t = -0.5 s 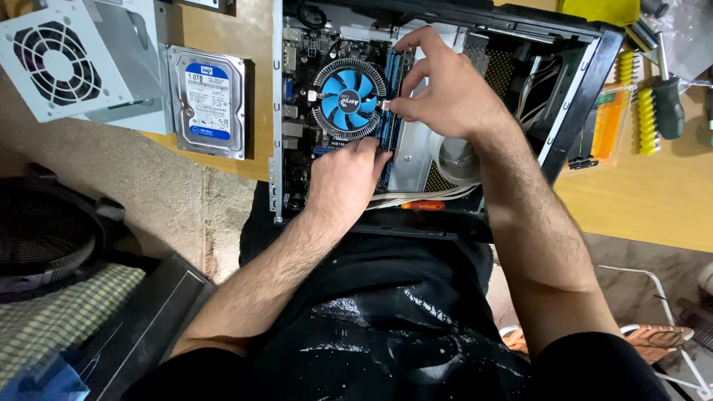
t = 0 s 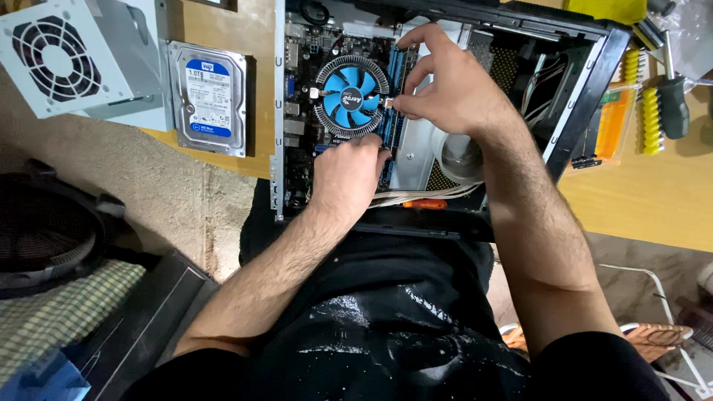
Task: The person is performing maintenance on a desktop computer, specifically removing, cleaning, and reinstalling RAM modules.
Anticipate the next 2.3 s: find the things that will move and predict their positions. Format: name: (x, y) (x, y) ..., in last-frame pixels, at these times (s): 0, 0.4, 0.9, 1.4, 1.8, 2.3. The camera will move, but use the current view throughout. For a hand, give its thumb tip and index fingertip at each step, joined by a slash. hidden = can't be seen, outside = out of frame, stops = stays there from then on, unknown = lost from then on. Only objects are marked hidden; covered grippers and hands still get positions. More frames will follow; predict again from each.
right hand: (393, 107)/(401, 53) (392, 107)/(402, 52) (394, 117)/(404, 51) (405, 56)/(406, 75) (405, 55)/(422, 70) (404, 53)/(412, 74)

